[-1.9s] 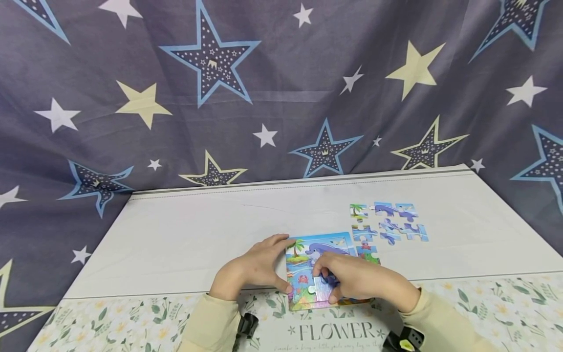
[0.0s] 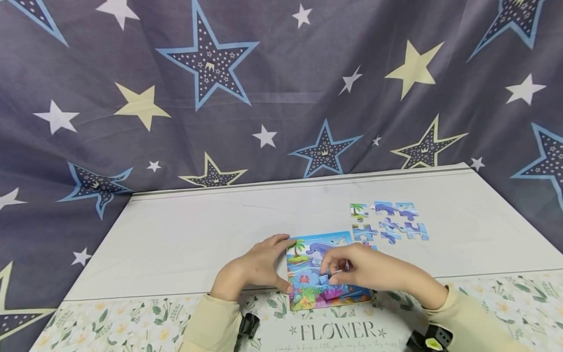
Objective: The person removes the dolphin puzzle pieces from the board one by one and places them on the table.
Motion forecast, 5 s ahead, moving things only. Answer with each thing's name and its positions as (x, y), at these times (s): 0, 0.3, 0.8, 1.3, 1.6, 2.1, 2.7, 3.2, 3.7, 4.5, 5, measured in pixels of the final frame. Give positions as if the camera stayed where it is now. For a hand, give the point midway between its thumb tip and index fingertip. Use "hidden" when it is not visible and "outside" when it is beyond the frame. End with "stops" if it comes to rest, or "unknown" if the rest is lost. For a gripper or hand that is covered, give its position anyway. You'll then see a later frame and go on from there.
puzzle piece with pink coral: (331, 286) (344, 280) (370, 261) (392, 255) (398, 254) stops
right hand: (320, 277) (336, 268) (361, 250) (381, 243) (388, 244) (386, 246) (385, 246) (379, 246) (364, 253) (336, 271) (332, 279)

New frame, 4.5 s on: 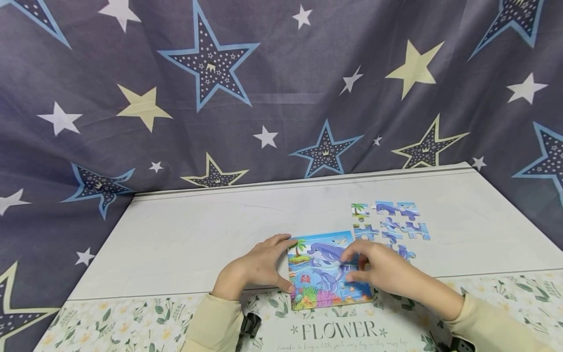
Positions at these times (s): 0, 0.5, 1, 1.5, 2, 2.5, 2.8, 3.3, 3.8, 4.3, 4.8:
blue corner puzzle piece with red fish: (355, 286) (355, 286) (351, 282) (350, 279) (351, 281) (351, 283) (352, 284) (354, 282) (362, 276) (377, 269) (394, 261)
right hand: (337, 270) (333, 279) (333, 281) (335, 279) (335, 279) (337, 274) (337, 271) (341, 270) (348, 263) (361, 255) (379, 247)

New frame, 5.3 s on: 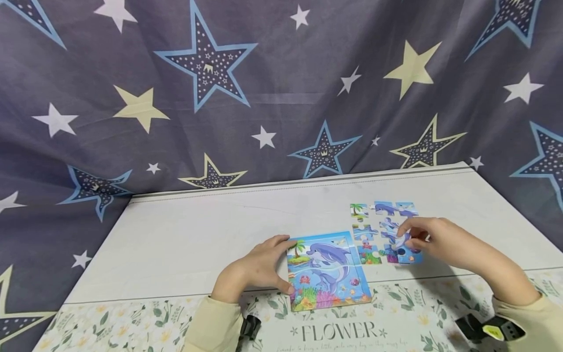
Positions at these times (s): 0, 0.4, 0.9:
blue corner puzzle piece with red fish: (409, 252) (422, 250) hidden
right hand: (394, 240) (407, 235) unknown

